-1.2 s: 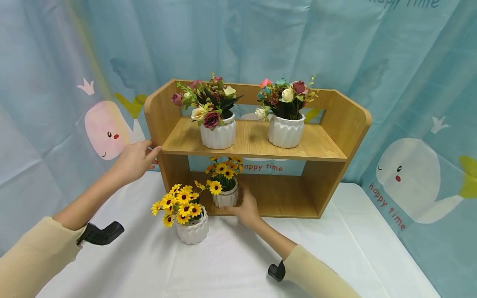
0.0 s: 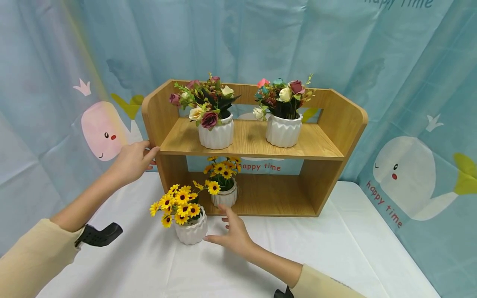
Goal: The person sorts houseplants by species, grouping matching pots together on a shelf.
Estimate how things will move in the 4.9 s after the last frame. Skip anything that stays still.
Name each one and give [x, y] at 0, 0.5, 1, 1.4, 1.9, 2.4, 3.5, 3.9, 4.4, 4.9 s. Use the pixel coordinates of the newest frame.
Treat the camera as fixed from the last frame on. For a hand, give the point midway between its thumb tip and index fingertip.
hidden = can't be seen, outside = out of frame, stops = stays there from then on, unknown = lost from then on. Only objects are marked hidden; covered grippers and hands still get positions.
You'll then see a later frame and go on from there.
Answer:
yellow sunflowers in white ribbed pot: [186, 217] [186, 217] [186, 216] [186, 217] [187, 218] [197, 221] [236, 221] [250, 218] [268, 213] [273, 203]
right hand: [205, 222] [193, 226] [188, 222] [185, 223] [186, 223] [198, 226] [238, 228] [252, 227] [270, 222] [275, 210]

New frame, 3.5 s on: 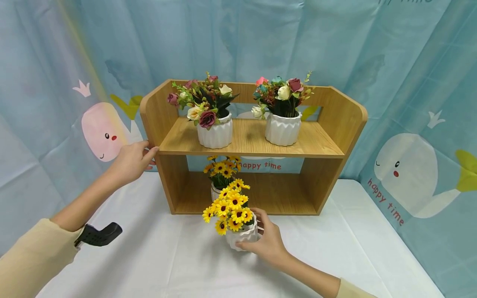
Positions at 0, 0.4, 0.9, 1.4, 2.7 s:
yellow sunflowers in white ribbed pot: [236, 220] [250, 217] [268, 212] [273, 202] [274, 184]
right hand: [238, 227] [252, 226] [270, 220] [275, 209] [273, 191]

